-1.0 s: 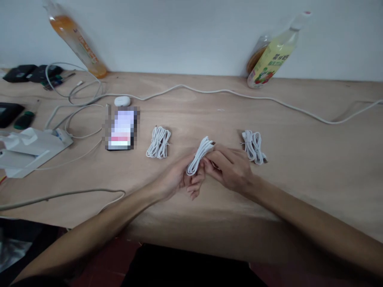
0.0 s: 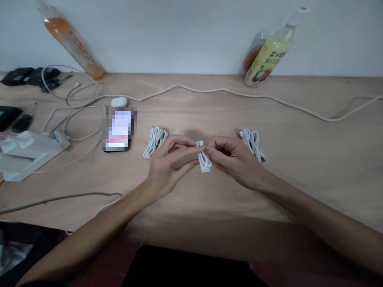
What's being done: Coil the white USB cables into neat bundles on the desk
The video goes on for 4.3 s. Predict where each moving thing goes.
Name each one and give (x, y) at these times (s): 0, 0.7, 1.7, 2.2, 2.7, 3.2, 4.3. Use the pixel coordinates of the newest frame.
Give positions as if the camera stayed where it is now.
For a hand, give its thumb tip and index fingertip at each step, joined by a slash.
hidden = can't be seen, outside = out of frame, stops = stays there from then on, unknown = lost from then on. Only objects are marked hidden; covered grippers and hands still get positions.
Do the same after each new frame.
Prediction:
coiled white USB cable: (203, 156) (198, 153) (200, 160) (196, 150) (196, 148) (194, 150) (202, 165)
left hand: (198, 160)/(206, 149) (205, 153)/(203, 157) (207, 159)/(209, 161) (200, 150)/(202, 145) (201, 154)/(200, 146) (199, 153)/(198, 145) (208, 165)/(210, 169)
right hand: (201, 149)/(214, 163) (201, 152)/(209, 165) (206, 165)/(205, 172) (201, 149)/(208, 163) (196, 156)/(205, 162) (195, 156)/(203, 165) (208, 162)/(203, 153)

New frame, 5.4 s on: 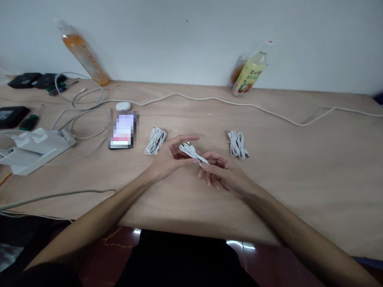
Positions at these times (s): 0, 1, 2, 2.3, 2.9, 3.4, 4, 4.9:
coiled white USB cable: (193, 153) (197, 155) (198, 157) (198, 157) (199, 154) (200, 157) stops
left hand: (200, 164)/(199, 141) (197, 151)/(196, 139) (199, 153)/(199, 141) (198, 154)/(201, 139) (201, 162)/(200, 141) (203, 169)/(202, 144) (205, 174)/(205, 149) (203, 164)/(203, 145)
right hand: (199, 164)/(198, 165) (199, 165)/(203, 165) (194, 169)/(199, 167) (198, 166)/(198, 169) (196, 170)/(200, 169) (197, 175)/(198, 172) (196, 175)/(196, 171) (204, 162)/(200, 175)

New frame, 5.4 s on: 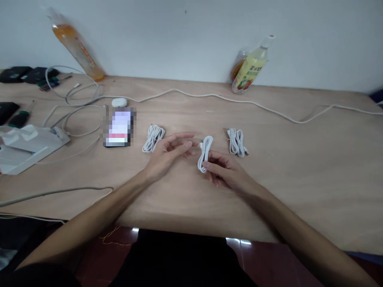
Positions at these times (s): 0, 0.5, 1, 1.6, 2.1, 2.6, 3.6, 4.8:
coiled white USB cable: (205, 153) (202, 163) (201, 166) (204, 172) (251, 123) (240, 135) stops
left hand: (194, 144)/(196, 137) (198, 152)/(202, 140) (204, 160)/(194, 157) (204, 156)/(206, 152) (196, 146)/(200, 148) (195, 145)/(199, 150) (195, 144)/(199, 152) (190, 154)/(195, 151)
right hand: (199, 165)/(200, 168) (202, 173)/(198, 178) (197, 167)/(192, 170) (198, 170)/(197, 168) (238, 130)/(245, 126) (244, 134)/(238, 133) (232, 135)/(238, 133) (237, 139)/(243, 131)

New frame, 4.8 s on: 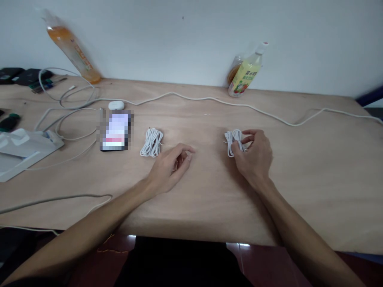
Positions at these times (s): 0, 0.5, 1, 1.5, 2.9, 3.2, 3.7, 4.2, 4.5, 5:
coiled white USB cable: (153, 142) (154, 138) (156, 134) (151, 137) (205, 142) (203, 143) (202, 143) (202, 147) (197, 143) (196, 142)
left hand: (189, 157)/(194, 155) (169, 142)/(173, 141) (158, 141)/(153, 131) (153, 143)/(146, 133) (202, 147)/(190, 140) (198, 147)/(188, 141) (202, 148)/(199, 145) (207, 151)/(207, 147) (203, 149)/(201, 141) (203, 149)/(199, 140)
right hand: (235, 141)/(241, 134) (234, 142)/(239, 135) (215, 156)/(208, 156) (200, 158)/(191, 162) (208, 134)/(202, 144) (205, 133)/(202, 144) (203, 135)/(200, 144) (203, 138)/(196, 140) (200, 141)/(199, 141) (199, 141)/(203, 149)

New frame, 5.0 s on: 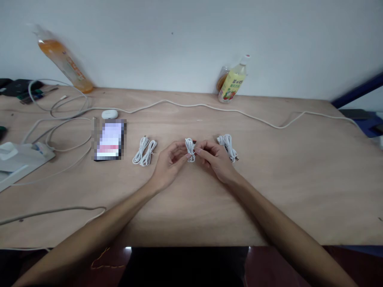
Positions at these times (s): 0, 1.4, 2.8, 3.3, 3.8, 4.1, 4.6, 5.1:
coiled white USB cable: (190, 149) (187, 147) (192, 148) (187, 146) (186, 146) (190, 148) (191, 149) (184, 154)
left hand: (197, 155)/(193, 146) (193, 151)/(189, 144) (192, 152)/(192, 141) (191, 151)/(183, 141) (191, 150)/(184, 141) (194, 152)/(190, 144) (192, 150)/(192, 143) (189, 145)/(197, 152)
right hand: (192, 147)/(197, 154) (191, 148)/(195, 152) (193, 157)/(196, 158) (190, 155)/(193, 158) (191, 154)/(194, 154) (195, 152)/(193, 156) (200, 146)/(202, 151) (197, 149)/(198, 153)

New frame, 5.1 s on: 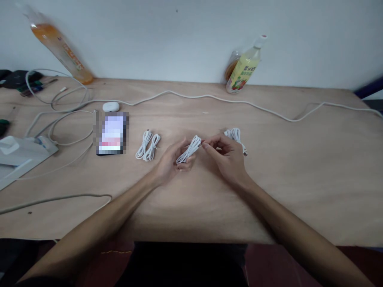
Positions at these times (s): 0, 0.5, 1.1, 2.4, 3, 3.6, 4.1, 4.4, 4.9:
coiled white USB cable: (189, 150) (176, 141) (180, 143) (182, 143) (183, 145) (187, 147) (184, 144) stops
white twist tie: (202, 143) (199, 146) (194, 143) (197, 147) (196, 151) (199, 150) (197, 154) (198, 153) (197, 149)
left hand: (195, 139)/(203, 147) (199, 141)/(194, 146) (203, 145)/(194, 152) (199, 149)/(194, 154) (200, 145)/(191, 155) (195, 150)/(192, 156) (202, 144)/(188, 156) (198, 146)/(190, 156) (195, 145)/(190, 154)
right hand: (203, 144)/(204, 149) (201, 143)/(206, 149) (199, 148)/(197, 152) (198, 149)/(195, 145) (200, 147)/(197, 150) (201, 149)/(198, 152) (200, 151)/(195, 153) (200, 149)/(196, 153) (201, 147)/(198, 149)

